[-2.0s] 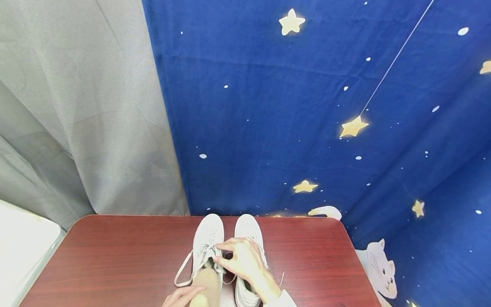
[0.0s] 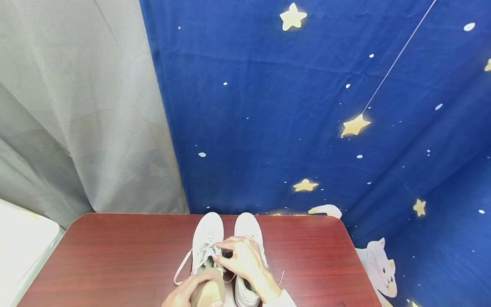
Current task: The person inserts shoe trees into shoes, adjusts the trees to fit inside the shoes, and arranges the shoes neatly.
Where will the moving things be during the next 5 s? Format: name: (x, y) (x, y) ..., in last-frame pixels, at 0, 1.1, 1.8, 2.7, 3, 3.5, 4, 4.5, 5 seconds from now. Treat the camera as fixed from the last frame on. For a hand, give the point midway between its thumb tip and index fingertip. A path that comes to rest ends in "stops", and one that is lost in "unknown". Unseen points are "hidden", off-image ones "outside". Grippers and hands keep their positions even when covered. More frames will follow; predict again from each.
tan shoe tree: (209, 290) (210, 287) (211, 284) (210, 283) (210, 281) (211, 280) (211, 276) stops
left hand: (210, 292) (210, 292) (211, 289) (209, 286) (208, 286) (203, 287) (202, 281) (202, 279) (200, 275)

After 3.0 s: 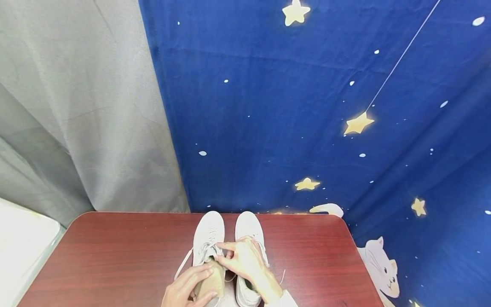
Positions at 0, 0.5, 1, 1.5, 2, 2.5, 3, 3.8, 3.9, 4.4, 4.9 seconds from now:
tan shoe tree: (211, 281) (211, 280) (212, 276) (211, 274) (211, 272) (211, 271) (210, 270) (210, 268) (210, 268) (210, 269) hidden
left hand: (209, 286) (204, 287) (203, 281) (203, 279) (201, 275) (200, 272) (199, 271) (200, 267) stops

